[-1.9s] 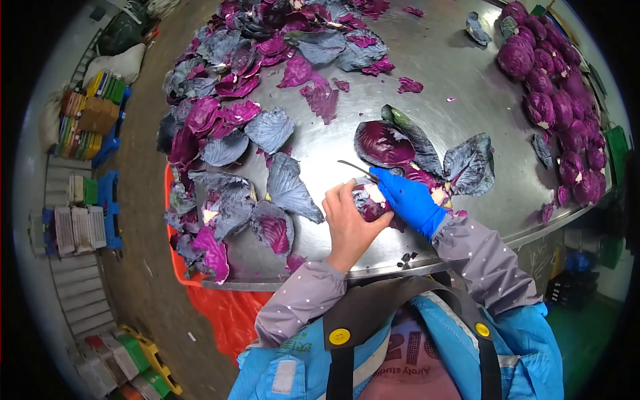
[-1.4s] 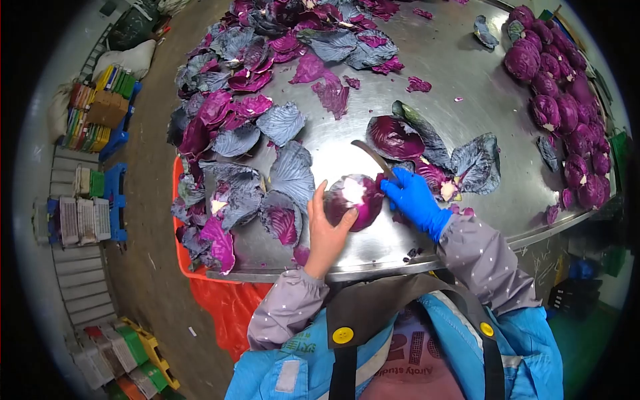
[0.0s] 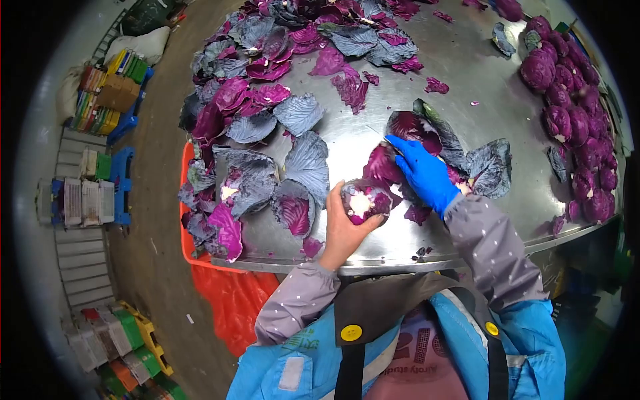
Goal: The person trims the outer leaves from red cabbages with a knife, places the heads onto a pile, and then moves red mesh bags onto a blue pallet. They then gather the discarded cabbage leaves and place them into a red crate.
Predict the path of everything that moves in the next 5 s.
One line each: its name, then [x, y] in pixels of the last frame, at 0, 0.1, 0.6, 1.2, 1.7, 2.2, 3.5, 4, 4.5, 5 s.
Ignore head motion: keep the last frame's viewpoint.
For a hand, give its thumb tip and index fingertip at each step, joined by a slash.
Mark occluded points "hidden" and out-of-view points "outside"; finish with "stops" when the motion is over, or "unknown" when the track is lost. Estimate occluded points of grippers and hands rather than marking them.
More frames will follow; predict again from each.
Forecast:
red cabbage head: [366, 202] [365, 201] [376, 200] [374, 205] [375, 191] [374, 189] [380, 197] [382, 204] [386, 211] [380, 204]
curved knife: [388, 141] [382, 155] [385, 164] [418, 146] [394, 171] [368, 168] [387, 165] [394, 181] [425, 146] [391, 167]
peeled purple cabbage leaf: hidden hidden hidden hidden hidden hidden hidden hidden [424, 202] [425, 223]
left hand: [381, 218]/[342, 182] [380, 214]/[340, 182] [389, 216]/[352, 181] [376, 215]/[355, 182] [383, 207]/[351, 168] [386, 198]/[352, 165] [389, 217]/[366, 172] [390, 226]/[375, 181] [387, 237]/[383, 197] [381, 231]/[370, 185]
right hand: [397, 163]/[390, 145] [399, 178]/[386, 152] [391, 186]/[383, 171] [416, 160]/[418, 156] [399, 192]/[394, 165] [396, 188]/[377, 163] [392, 191]/[396, 181] [397, 200]/[406, 195] [426, 167]/[428, 160] [398, 193]/[398, 180]

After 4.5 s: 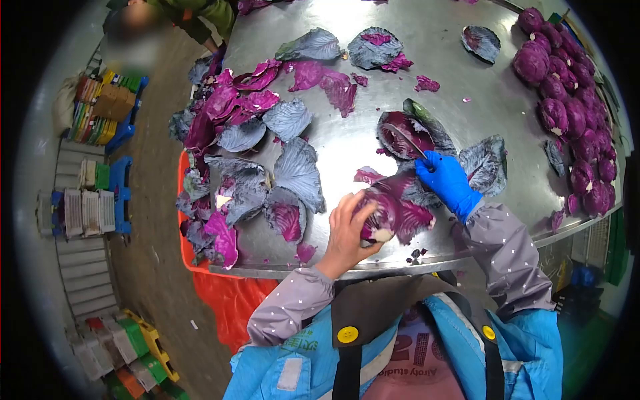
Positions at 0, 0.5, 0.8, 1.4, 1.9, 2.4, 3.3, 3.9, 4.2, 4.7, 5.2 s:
red cabbage head: [376, 215] [370, 208] [367, 210] [363, 210] [364, 212] [345, 201] [370, 210] [355, 197] [359, 197] [424, 175] [538, 179]
curved knife: [415, 147] [380, 170] [380, 172] [375, 173] [416, 144] [395, 167] [397, 160] [390, 166] [397, 165] [482, 175] [573, 178]
peeled purple cabbage leaf: [408, 208] [403, 233] [403, 233] [403, 233] [403, 233] hidden hidden hidden hidden hidden hidden
left hand: [378, 240]/[372, 202] [373, 234]/[359, 190] [366, 239]/[353, 190] [377, 233]/[350, 188] [375, 236]/[344, 187] [310, 198]/[342, 184] [370, 229]/[347, 184] [375, 222]/[325, 174] [380, 223]/[327, 177] [393, 169]/[429, 167] [521, 157]/[549, 186]
right hand: [416, 169]/[419, 161] [387, 197]/[388, 183] [387, 197]/[385, 188] [384, 203]/[392, 197] [413, 172]/[414, 168] [388, 216]/[387, 173] [396, 188]/[400, 179] [387, 207]/[392, 211] [394, 207]/[396, 208] [484, 198]/[477, 179] [569, 185]/[558, 176]

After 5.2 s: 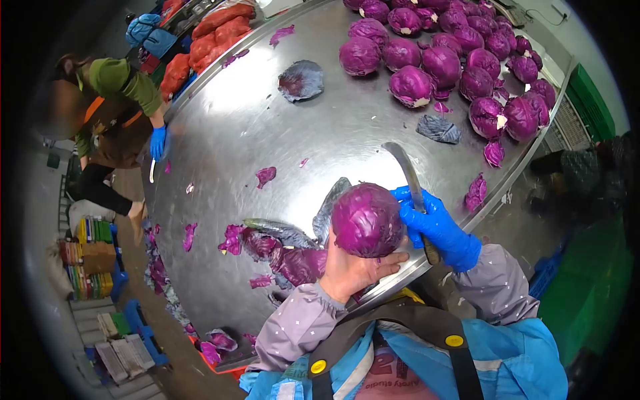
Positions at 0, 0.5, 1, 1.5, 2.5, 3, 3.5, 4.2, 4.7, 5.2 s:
red cabbage head: [368, 220] [380, 209] [453, 152] hidden hidden hidden hidden hidden hidden hidden
curved knife: [413, 188] [420, 177] [493, 144] [410, 170] hidden hidden hidden hidden hidden hidden
broad blue-grey cabbage leaf: [331, 205] [331, 205] [331, 205] [251, 277] hidden hidden hidden hidden hidden hidden
long dark green cabbage leaf: [282, 232] [282, 232] [282, 232] [221, 277] hidden hidden hidden hidden hidden hidden
cupped dark purple cabbage leaf: [260, 243] [260, 243] [260, 243] [206, 288] hidden hidden hidden hidden hidden hidden
left hand: [333, 215]/[389, 214] [342, 202]/[374, 193] [424, 239]/[420, 203] [255, 305]/[244, 294] outside outside outside outside [170, 362]/[173, 362] [132, 310]/[134, 308]
right hand: [399, 210]/[392, 199] [408, 194]/[411, 195] [475, 163]/[466, 156] [400, 192]/[395, 168] [201, 323]/[195, 308] [198, 347]/[197, 342] [212, 355]/[211, 354] [213, 352]/[215, 350] [171, 333]/[176, 334] [146, 305]/[151, 304]

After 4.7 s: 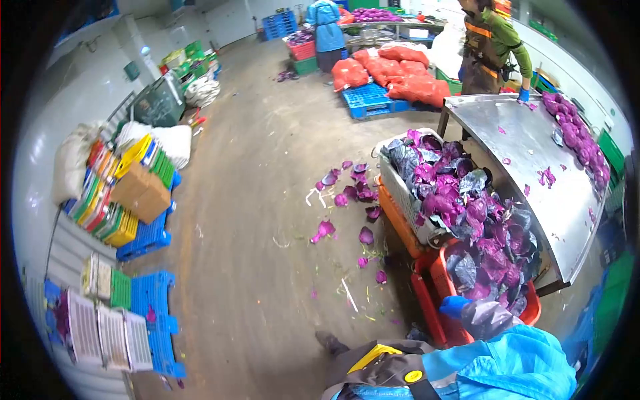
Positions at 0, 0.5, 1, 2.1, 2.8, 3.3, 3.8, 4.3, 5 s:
full red mesh sack: [419, 90] [419, 90] [419, 90] [419, 90] [419, 90] [419, 90] [417, 85] [429, 89] [442, 64]
left hand: [312, 395]/[311, 394] [244, 282]/[244, 282] [261, 199]/[261, 203] [337, 78]/[336, 82] [383, 75]/[381, 75] [394, 81]/[394, 82] [395, 74]/[395, 76] [398, 82]/[400, 82] [412, 59]/[414, 61]
right hand: [439, 310]/[444, 311] [383, 265]/[386, 267] [370, 180]/[374, 184] [383, 105]/[384, 108] [394, 83]/[394, 89] [399, 95]/[399, 98] [396, 85]/[394, 85] [404, 89]/[400, 90] [418, 67]/[412, 66]

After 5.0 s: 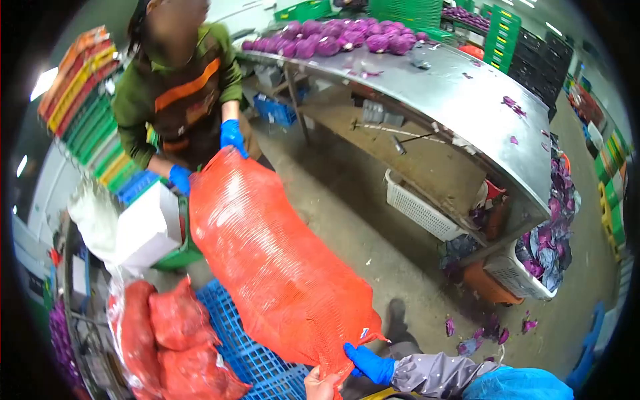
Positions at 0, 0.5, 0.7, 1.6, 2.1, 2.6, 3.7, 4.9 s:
full red mesh sack: [275, 260] [402, 119] [453, 75] [483, 86] stops
left hand: [334, 371]/[335, 364] [524, 213]/[514, 200] [573, 128]/[557, 119] [352, 326]/[346, 326] [343, 366]/[340, 364] unknown
right hand: [346, 345]/[345, 364] [498, 187]/[482, 209] [541, 106]/[518, 109] [519, 135]/[515, 132] [468, 216]/[465, 220] unknown

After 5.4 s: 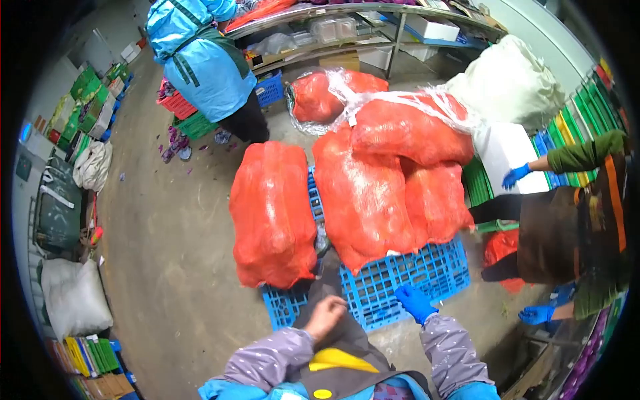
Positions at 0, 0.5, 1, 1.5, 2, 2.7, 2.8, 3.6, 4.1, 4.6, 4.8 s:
full red mesh sack: [412, 128] [411, 129] [420, 126] [421, 126] [419, 125] [414, 126] [413, 126] [429, 133] [436, 202] [425, 211] [425, 213]
left hand: [342, 308]/[344, 304] [369, 292]/[369, 290] [378, 289]/[376, 287] [383, 288]/[382, 288] [382, 302]/[381, 300] [383, 300]/[382, 298] [383, 301]/[383, 299] [364, 346]/[364, 341] [350, 277]/[356, 281] [342, 163]/[345, 170] [336, 161]/[339, 162]
right hand: [396, 293]/[400, 296] [355, 135]/[359, 134] [353, 139]/[362, 137] [353, 141]/[364, 138] [349, 142]/[356, 140] [353, 151]/[354, 148] [350, 151]/[352, 150] [355, 166]/[354, 177] [382, 266]/[379, 275] [378, 272]/[373, 279] [377, 271]/[372, 277]

